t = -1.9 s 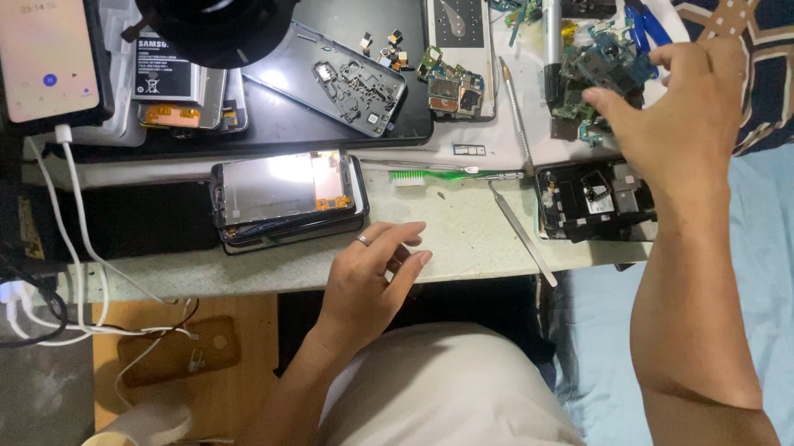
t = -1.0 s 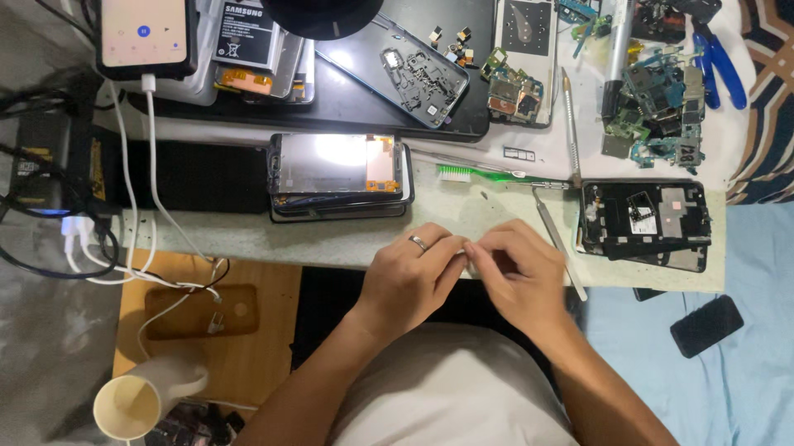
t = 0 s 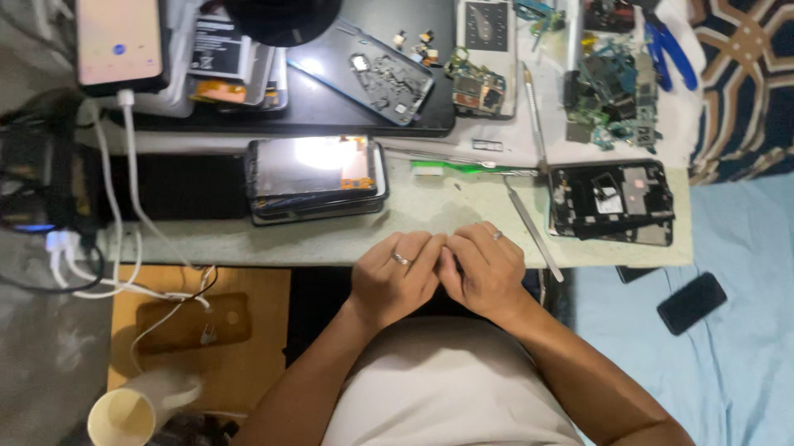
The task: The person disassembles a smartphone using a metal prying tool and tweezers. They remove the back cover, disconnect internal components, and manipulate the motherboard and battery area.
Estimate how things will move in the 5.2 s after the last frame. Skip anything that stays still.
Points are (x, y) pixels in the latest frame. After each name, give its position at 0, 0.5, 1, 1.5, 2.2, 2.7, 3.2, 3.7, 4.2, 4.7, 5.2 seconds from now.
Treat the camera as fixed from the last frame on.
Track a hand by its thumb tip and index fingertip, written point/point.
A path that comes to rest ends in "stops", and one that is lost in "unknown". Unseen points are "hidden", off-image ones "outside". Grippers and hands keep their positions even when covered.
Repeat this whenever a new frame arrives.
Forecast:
left hand: (435, 252)/(441, 233) (441, 244)/(447, 238) (446, 243)/(452, 238) (435, 263)/(439, 254) (285, 391)/(284, 382) outside outside outside (365, 311)/(357, 291) (407, 229)/(400, 218) (407, 212)/(404, 210)
right hand: (444, 248)/(448, 242) (476, 315)/(492, 315) (633, 293)/(624, 308) (591, 276)/(598, 277) (427, 282)/(426, 275) (430, 281)/(431, 271) (425, 274)/(424, 267) (417, 291)/(414, 277) (414, 289)/(412, 265) (437, 282)/(441, 260) (443, 282)/(450, 267)

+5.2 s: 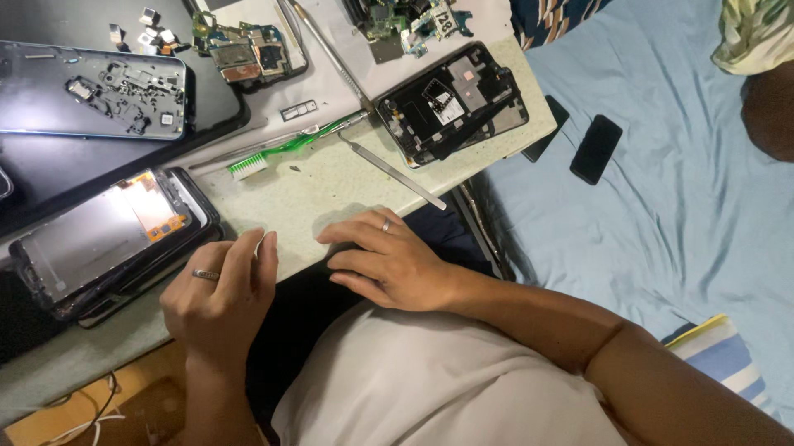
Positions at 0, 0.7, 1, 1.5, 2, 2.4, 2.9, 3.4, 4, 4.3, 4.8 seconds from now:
left hand: (264, 233)/(256, 234) (265, 238)/(254, 241) (269, 237)/(256, 239) (273, 239)/(262, 246) (273, 237)/(258, 243) (261, 252)/(248, 263) (119, 303)/(47, 312) (128, 301)/(31, 292) (107, 311)/outside (238, 402)/(202, 402) outside
right hand: (339, 282)/(336, 266) (337, 285)/(334, 269) (402, 238)/(399, 226) (479, 157)/(510, 74) (464, 148)/(500, 72) (443, 143)/(478, 74) (239, 246)/(212, 204) (221, 240)/(191, 202) (211, 234)/(185, 204) (196, 239)/(170, 215) (168, 266)/(146, 246)

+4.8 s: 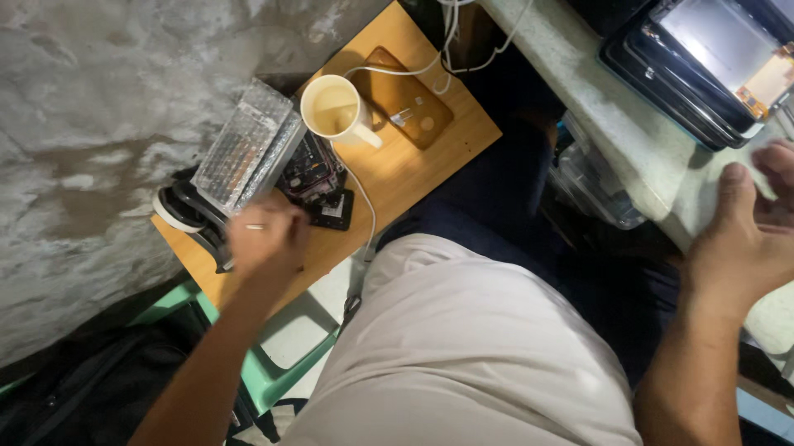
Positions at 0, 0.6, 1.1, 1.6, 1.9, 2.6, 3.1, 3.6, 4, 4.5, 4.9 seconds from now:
pink smartphone with black screen: (608, 12) (608, 12) (608, 12) (608, 12) (608, 12) (608, 12) (608, 12) (608, 12) outside outside (785, 20)
clear plastic cases with bubble wrap: (248, 146) (248, 158) (256, 148) (251, 145) (258, 150) (307, 148) stops
left hand: (304, 214)/(291, 212) (265, 206)/(198, 139) (269, 203)/(207, 136) (269, 202)/(201, 132) (272, 212)/(207, 139) (327, 184)/(292, 149) (646, 189)/(654, 165) (714, 42)/(755, 9) outside outside outside
right hand: (731, 171)/(768, 154) (355, 228)/(350, 202) (348, 199)/(343, 186) (342, 193)/(335, 187) (341, 204)/(341, 195) (555, 253)/(543, 233) (709, 259)/(703, 236) outside outside outside outside

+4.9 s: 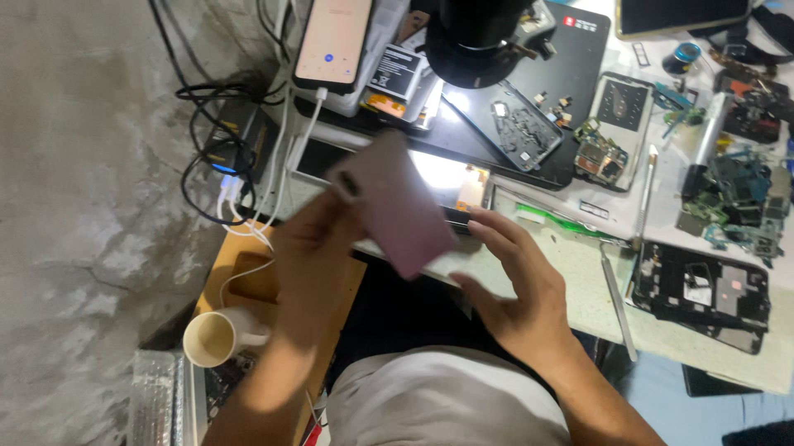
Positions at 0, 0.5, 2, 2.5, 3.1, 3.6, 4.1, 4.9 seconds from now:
pink smartphone with black screen: (392, 204) (563, 265) (552, 269) (542, 273) (508, 262) (538, 274) (517, 276) (507, 281)
flat metal prying tool: (618, 301) (618, 301) (618, 301) (618, 301) (634, 307) (615, 306) (606, 270) (622, 258)
left hand: (359, 210)/(365, 188) (580, 287)/(564, 207) (568, 274)/(561, 216) (549, 280)/(546, 218) (497, 260)/(517, 226) (514, 278)/(560, 260) (522, 285)/(516, 258) (506, 285)/(500, 238)
right hand: (451, 279)/(474, 222) (568, 305)/(584, 245) (592, 280)/(566, 250) (577, 285)/(559, 256) (623, 328)/(639, 318) (609, 332)/(621, 326) (593, 294)/(600, 290) (775, 121)/(782, 116)

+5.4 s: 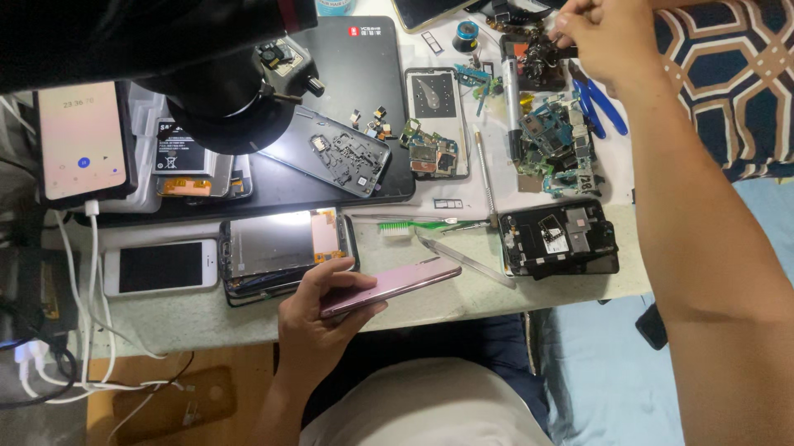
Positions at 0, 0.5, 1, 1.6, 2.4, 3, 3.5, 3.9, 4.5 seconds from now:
left hand: (379, 304)/(350, 260) (379, 304)/(350, 262) (379, 299)/(366, 288) (376, 304)/(361, 288) (373, 302)/(358, 289) (373, 302)/(360, 291) (372, 304)/(361, 290) (369, 299)/(354, 287) (375, 300)/(362, 287)
right hand: (560, 21)/(561, 23) (564, 29)/(563, 22) (535, 96)/(520, 92) (469, 258)/(462, 245) (470, 253)/(464, 245) (460, 260)/(456, 250) (449, 266)/(441, 260) (510, 201)/(520, 194) (569, 54)/(564, 53)

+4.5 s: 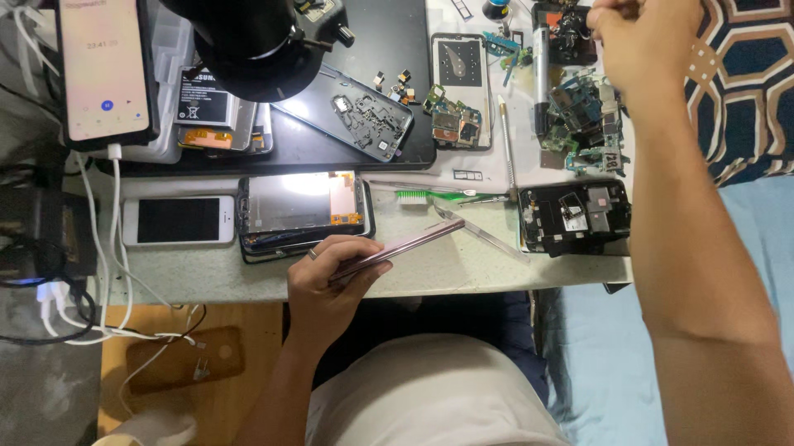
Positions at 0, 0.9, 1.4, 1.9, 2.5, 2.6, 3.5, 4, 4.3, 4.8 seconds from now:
pink smartphone with black screen: (399, 249) (453, 255) (451, 277) (447, 274) (456, 271) (456, 271) (467, 270) stops
small SIM card tray: hidden hidden hidden hidden (409, 252) (410, 252) (397, 242) (402, 239) (400, 195) (396, 122)
left hand: (387, 265)/(375, 250) (422, 275)/(410, 259) (416, 248)/(417, 238) (406, 247)/(408, 247) (406, 242)/(409, 247) (401, 241)/(404, 248) (397, 253)/(394, 242) (401, 243)/(395, 240) (446, 124)/(444, 131) (378, 37)/(381, 34)
right hand: (601, 21)/(596, 20) (468, 256)/(469, 230) (457, 269)/(455, 229) (453, 262)/(457, 211) (459, 252)/(460, 207) (460, 250)/(461, 205) (473, 249)/(476, 208) stops

